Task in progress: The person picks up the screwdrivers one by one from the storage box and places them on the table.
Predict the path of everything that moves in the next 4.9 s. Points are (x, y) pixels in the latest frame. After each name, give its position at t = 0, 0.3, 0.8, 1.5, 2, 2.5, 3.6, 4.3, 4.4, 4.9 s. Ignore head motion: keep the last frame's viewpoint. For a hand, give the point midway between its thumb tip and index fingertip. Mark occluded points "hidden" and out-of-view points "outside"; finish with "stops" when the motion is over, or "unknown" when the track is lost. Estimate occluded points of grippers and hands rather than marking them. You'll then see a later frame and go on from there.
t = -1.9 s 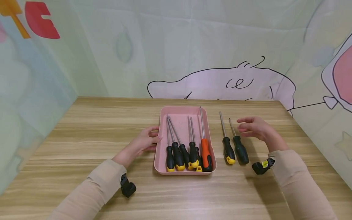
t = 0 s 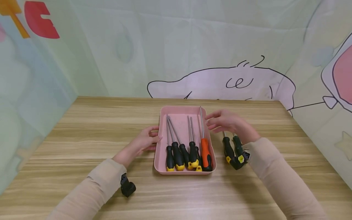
black and yellow screwdriver: (169, 151) (169, 151) (169, 151) (169, 151) (169, 151) (169, 151) (162, 150) stops
right hand: (199, 121) (193, 121) (186, 123) (175, 127) (167, 132) (162, 136) (156, 141) (155, 140) stops

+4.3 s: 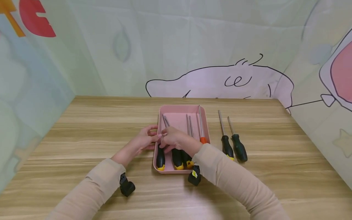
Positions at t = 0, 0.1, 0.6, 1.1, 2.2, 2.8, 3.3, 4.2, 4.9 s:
black and yellow screwdriver: (161, 149) (160, 149) (160, 149) (160, 149) (165, 148) (168, 145) (171, 142) (181, 139) (192, 138)
right hand: (154, 139) (153, 139) (152, 139) (152, 138) (156, 135) (159, 132) (163, 130) (173, 127) (184, 126)

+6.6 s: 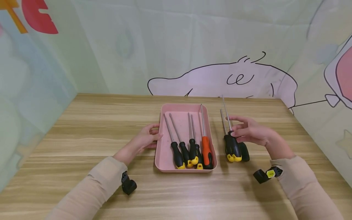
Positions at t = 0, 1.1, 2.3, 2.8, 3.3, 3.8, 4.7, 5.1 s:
black and yellow screwdriver: (232, 136) (248, 137) (251, 141) stops
right hand: (221, 127) (237, 127) (241, 132) (238, 134) (238, 135) (238, 135) (239, 136) (241, 135)

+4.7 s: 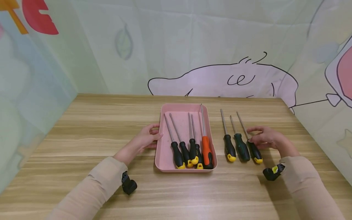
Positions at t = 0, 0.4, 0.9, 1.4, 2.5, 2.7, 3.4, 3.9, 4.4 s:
right hand: (240, 135) (241, 135) (243, 131) (240, 128) (224, 125) (221, 127) (212, 127) (205, 128) (199, 130)

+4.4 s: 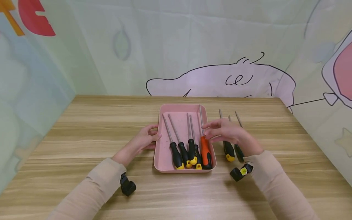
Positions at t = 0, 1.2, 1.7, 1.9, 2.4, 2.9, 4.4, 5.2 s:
right hand: (197, 130) (176, 133) (171, 136) (169, 137) (164, 138) (162, 142) (161, 139) (162, 135)

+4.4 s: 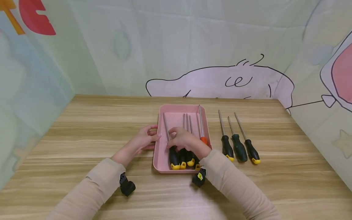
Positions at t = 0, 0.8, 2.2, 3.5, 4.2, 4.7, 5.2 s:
black and yellow screwdriver: (172, 147) (173, 144) (184, 135) (206, 133) (213, 134) (223, 136) (229, 136)
right hand: (161, 139) (162, 135) (175, 125) (196, 123) (204, 124) (213, 125) (219, 126)

